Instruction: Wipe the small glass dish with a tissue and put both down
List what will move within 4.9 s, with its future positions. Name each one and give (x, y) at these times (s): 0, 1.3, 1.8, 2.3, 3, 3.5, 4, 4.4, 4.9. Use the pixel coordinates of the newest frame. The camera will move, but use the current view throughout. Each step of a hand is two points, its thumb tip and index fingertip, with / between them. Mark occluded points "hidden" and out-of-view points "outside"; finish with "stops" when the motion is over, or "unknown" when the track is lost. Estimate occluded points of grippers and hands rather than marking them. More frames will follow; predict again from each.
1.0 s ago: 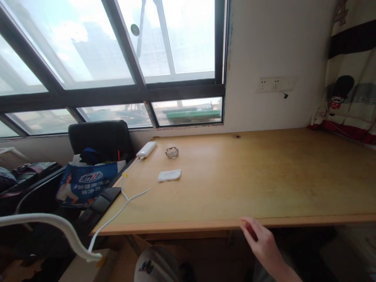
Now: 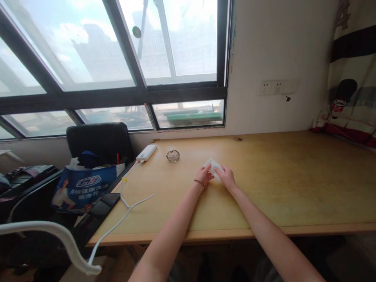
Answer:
white tissue: (213, 167) (222, 172) (220, 173) (220, 173) (224, 170) (221, 167) (219, 172) (218, 160) (220, 175)
small glass dish: (173, 156) (173, 156) (173, 156) (173, 156) (173, 158) (216, 162) (218, 168) (212, 168) (218, 171)
right hand: (216, 169)/(216, 168) (229, 169)/(228, 170) (229, 170)/(227, 171) (228, 169)/(227, 170) (229, 167)/(229, 166) (224, 166)/(221, 163) (224, 168)/(222, 167) (227, 166)/(220, 165) (221, 170)/(220, 173)

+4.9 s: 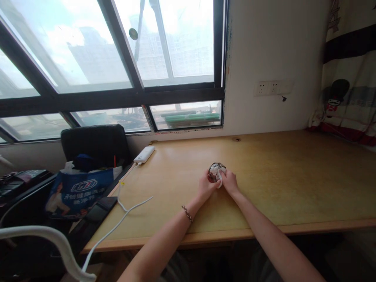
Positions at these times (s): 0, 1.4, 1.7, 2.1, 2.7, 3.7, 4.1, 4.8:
white tissue: (219, 175) (220, 184) (220, 177) (219, 182) (219, 182) (220, 187) (218, 185) (214, 172)
small glass dish: (216, 172) (217, 172) (217, 173) (216, 176) (217, 171) (214, 177) (215, 179) (223, 166)
left hand: (221, 180)/(215, 172) (222, 182)/(219, 173) (219, 179)/(219, 174) (209, 171)/(218, 177) (216, 175)/(218, 171) (213, 175)/(217, 181) (211, 172)/(216, 182) (222, 179)/(221, 176)
right hand: (220, 170)/(219, 173) (218, 172)/(217, 179) (221, 170)/(221, 174) (219, 172)/(219, 173) (219, 171)/(219, 178) (216, 177)/(218, 179) (218, 174)/(218, 177) (223, 170)/(226, 165)

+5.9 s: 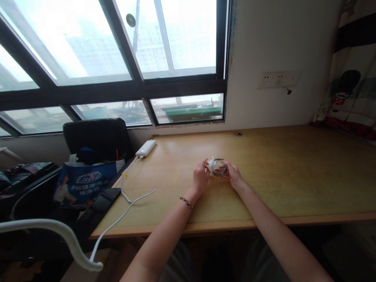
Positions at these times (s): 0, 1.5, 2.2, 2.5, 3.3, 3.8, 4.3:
white tissue: (211, 164) (214, 162) (208, 157) (216, 163) (222, 157) (212, 156) (215, 163)
small glass dish: (220, 168) (223, 168) (220, 163) (219, 164) (227, 169) (223, 166) (224, 163)
left hand: (206, 168)/(209, 160) (219, 172)/(225, 170) (218, 168)/(215, 156) (221, 173)/(218, 161) (222, 176)/(228, 167) (215, 167)/(218, 159) (216, 168)/(217, 166)
right hand: (224, 161)/(221, 166) (223, 162)/(222, 166) (227, 160)/(221, 161) (229, 158)/(222, 159) (229, 160)/(224, 159) (231, 160)/(227, 160) (233, 159)/(228, 157)

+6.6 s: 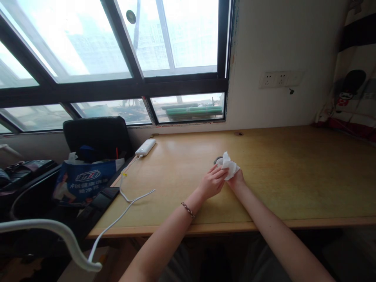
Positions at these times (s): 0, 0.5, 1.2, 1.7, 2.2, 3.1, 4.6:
white tissue: (228, 165) (211, 158) (214, 163) (214, 169) (213, 167) hidden (210, 168)
small glass dish: (220, 163) (223, 164) (226, 164) (217, 163) (219, 160) (205, 168) (265, 145)
left hand: (225, 180)/(232, 174) (214, 168)/(218, 162) (215, 167)/(218, 168) (213, 167)/(218, 165) (211, 167)/(216, 165) unknown
right hand: (231, 160)/(227, 162) (231, 160)/(225, 158) (233, 159)/(229, 158) (221, 165)/(221, 158) (218, 169)/(215, 165) (211, 180)/(207, 176) (264, 151)/(263, 148)

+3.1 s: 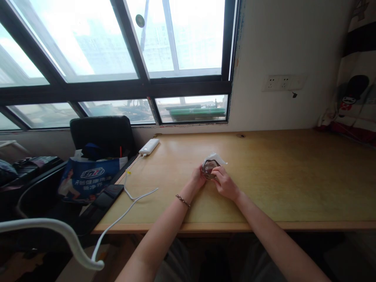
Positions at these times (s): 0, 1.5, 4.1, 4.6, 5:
small glass dish: (210, 168) (267, 147) (272, 146) stops
right hand: (214, 180)/(210, 176) (266, 153)/(265, 150) unknown

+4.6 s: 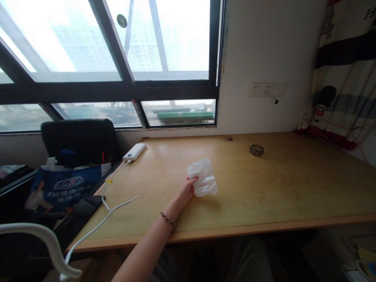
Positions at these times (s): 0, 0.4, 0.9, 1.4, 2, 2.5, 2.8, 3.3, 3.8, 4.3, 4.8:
white tissue: (203, 177) (203, 180) (209, 175) (209, 173) (211, 174) (214, 181) (209, 176) (211, 175) (211, 174) (214, 171) (212, 176)
left hand: (199, 178)/(200, 174) (200, 179)/(200, 174) (203, 170)/(205, 168) (205, 173)/(205, 168) (201, 174)/(203, 173) (204, 171)/(205, 168) (205, 173)/(201, 162) unknown

